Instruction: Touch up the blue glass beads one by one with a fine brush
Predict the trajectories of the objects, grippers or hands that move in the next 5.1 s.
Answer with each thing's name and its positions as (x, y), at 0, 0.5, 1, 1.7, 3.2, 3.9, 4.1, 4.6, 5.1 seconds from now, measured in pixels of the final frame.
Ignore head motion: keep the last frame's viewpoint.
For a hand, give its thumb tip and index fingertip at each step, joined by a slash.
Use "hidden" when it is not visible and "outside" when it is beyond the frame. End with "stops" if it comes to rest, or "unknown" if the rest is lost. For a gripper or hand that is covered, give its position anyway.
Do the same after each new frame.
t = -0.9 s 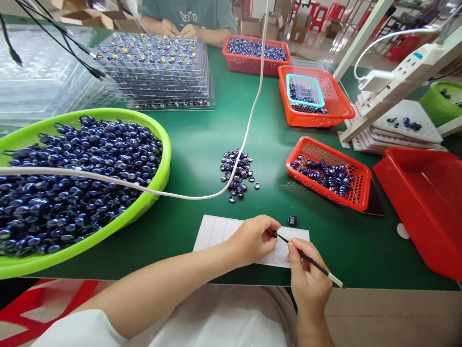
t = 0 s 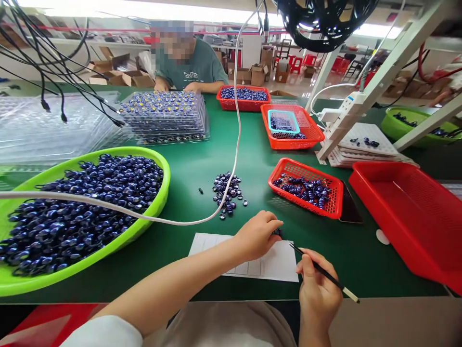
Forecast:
black fine-tipped tweezers with cream end: (324, 273) (321, 271) (292, 258) (294, 256) (295, 257) (311, 262) stops
left hand: (279, 239)/(284, 227) (269, 230)/(276, 231) (243, 280)/(262, 276) (247, 281)/(264, 271) (247, 278)/(264, 270) (267, 232)/(266, 231) (270, 231)/(267, 229) (266, 229)/(266, 230) (269, 250)/(269, 238)
right hand: (306, 257)/(307, 252) (303, 257)/(303, 254) (276, 258)/(278, 260) (277, 257)/(279, 259) (278, 257)/(280, 259) (298, 252)/(301, 254) stops

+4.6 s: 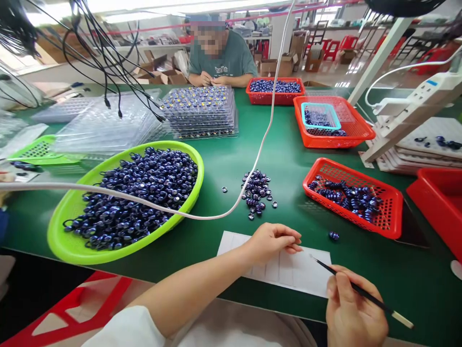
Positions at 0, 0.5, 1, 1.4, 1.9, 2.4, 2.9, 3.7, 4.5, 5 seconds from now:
black fine-tipped tweezers with cream end: (362, 292) (361, 290) (349, 294) (344, 293) (343, 293) (331, 297) (338, 291) (343, 291) (390, 322) (382, 312)
left hand: (304, 240)/(300, 239) (306, 263)/(303, 248) (306, 263)/(302, 252) (305, 263)/(302, 252) (306, 264)/(301, 252) (304, 258)/(300, 250) (302, 259)/(301, 252) (303, 261)/(303, 253) (333, 241)/(341, 240) (309, 239)/(314, 238)
right hand: (341, 274)/(346, 277) (344, 275)/(347, 278) (323, 276)/(328, 274) (319, 276)/(324, 274) (318, 277)/(321, 273) (312, 280)/(310, 273) (315, 276)/(316, 270) (319, 275)/(319, 270) (360, 295)/(360, 293) (356, 289)/(356, 287)

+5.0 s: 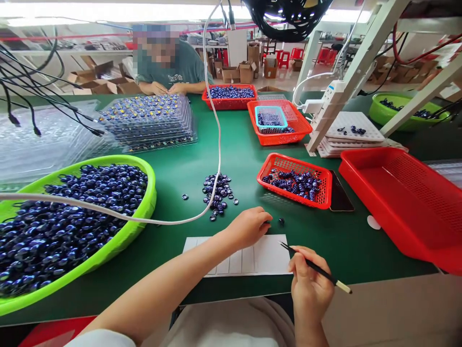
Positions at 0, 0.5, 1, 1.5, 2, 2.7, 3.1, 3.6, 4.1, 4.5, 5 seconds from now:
black fine-tipped tweezers with cream end: (316, 268) (284, 250) (283, 250) (284, 251) (283, 251) (304, 257) (302, 253) stops
blue glass bead: hidden hidden hidden hidden hidden (239, 252) (245, 245) (253, 236) (251, 236) (252, 237) hidden
left hand: (267, 225)/(271, 223) (239, 280)/(258, 272) (242, 283)/(259, 270) (242, 281)/(259, 270) (242, 281)/(258, 270) (239, 255)/(247, 246) (260, 239)/(258, 236) (255, 245)/(255, 230) (256, 243)/(259, 235) (258, 243)/(252, 239) (257, 240)/(256, 237)
right hand: (299, 256)/(300, 255) (268, 252)/(271, 256) (268, 251)/(271, 254) (269, 251)/(272, 256) (268, 252)/(271, 256) (288, 250)/(291, 251) (289, 245)/(292, 247) (288, 246)/(292, 249) (284, 248)/(288, 250) (288, 249)/(291, 250) (290, 249)/(293, 250)

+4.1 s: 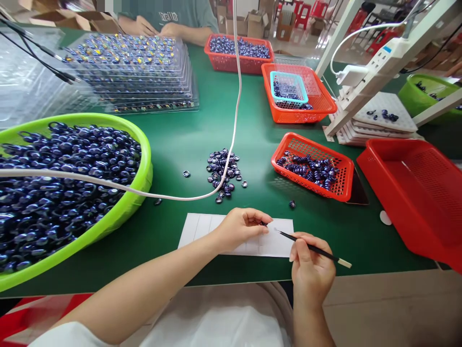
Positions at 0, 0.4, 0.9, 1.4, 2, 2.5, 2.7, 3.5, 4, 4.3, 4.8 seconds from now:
black fine-tipped tweezers with cream end: (315, 249) (318, 251) (319, 250) (318, 251) (319, 251) (311, 257) (308, 258) (306, 257) (291, 267) (298, 263) (301, 258)
left hand: (270, 232)/(271, 223) (274, 233)/(264, 227) (273, 230)/(270, 226) (274, 238)/(268, 231) (272, 234)/(271, 233) (271, 237)/(269, 228) stops
right hand: (300, 240)/(304, 242) (305, 242)/(308, 243) (307, 242)/(310, 243) (304, 243)/(309, 244) (305, 243)/(309, 245) (289, 245)/(293, 243) (286, 246)/(291, 244) (284, 246)/(289, 242) (277, 253)/(273, 247) (283, 251)/(279, 247) (286, 247)/(283, 242)

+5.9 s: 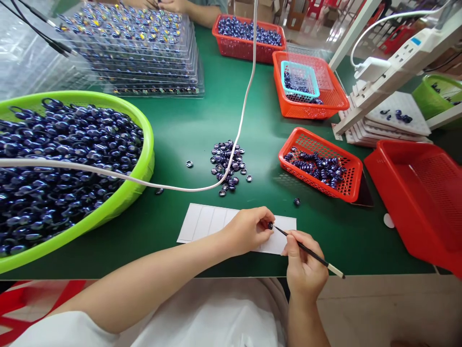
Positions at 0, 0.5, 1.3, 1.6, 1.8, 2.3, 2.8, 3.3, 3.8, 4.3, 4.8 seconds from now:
black fine-tipped tweezers with cream end: (309, 252) (322, 256) (343, 269) (339, 263) (333, 259) (297, 238) (298, 239) (299, 239) (296, 239) (319, 251) (324, 251)
blue glass bead: (270, 226) (256, 208) (219, 194) stops
blue glass bead: (297, 202) (297, 202) (285, 206) (271, 208) (262, 213) hidden hidden hidden hidden (249, 240) (258, 233)
left hand: (270, 231)/(273, 226) (253, 211)/(259, 206) (283, 209)/(287, 209) (268, 211)/(274, 215) (263, 218)/(273, 216) (246, 256)/(263, 247) (247, 256)/(262, 248) (247, 255)/(262, 248) (246, 253)/(261, 248) (248, 243)/(254, 237) (273, 231)/(272, 230)
right hand: (290, 240)/(290, 236) (303, 243)/(303, 239) (324, 253)/(326, 251) (320, 247)/(319, 244) (313, 247)/(314, 241) (279, 235)/(280, 238) (281, 236)/(282, 237) (283, 236)/(283, 240) (280, 236)/(280, 239) (303, 243)/(304, 243) (309, 242)/(311, 242)

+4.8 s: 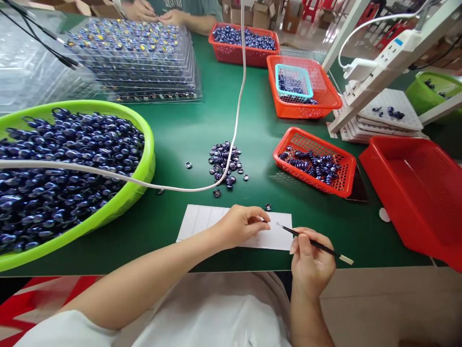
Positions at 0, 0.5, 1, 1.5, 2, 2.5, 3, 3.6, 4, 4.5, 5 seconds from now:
black fine-tipped tweezers with cream end: (318, 245) (316, 244) (306, 246) (303, 246) (302, 248) (302, 251) (305, 253) (298, 246) (299, 246) (311, 246) (316, 250)
blue glass bead: (255, 230) (265, 223) (263, 226) (263, 227) (263, 228) (263, 226) (262, 225) (262, 228) (262, 228) (223, 186) (189, 149)
left hand: (270, 227)/(269, 226) (267, 230)/(270, 224) (264, 233)/(272, 228) (264, 234)/(271, 229) (263, 235)/(271, 230) (264, 232)/(270, 228) (264, 234)/(271, 227) (260, 237)/(271, 231) (259, 237)/(270, 231) (232, 200)/(240, 192) (274, 219)/(271, 210)
right hand: (304, 236)/(306, 237) (301, 236)/(303, 237) (287, 240)/(290, 237) (285, 239)/(287, 237) (283, 241)/(284, 237) (284, 243)/(282, 238) (285, 245)/(287, 241) (281, 240)/(280, 234) (282, 240)/(281, 236) (295, 239)/(294, 238) (300, 240)/(300, 239)

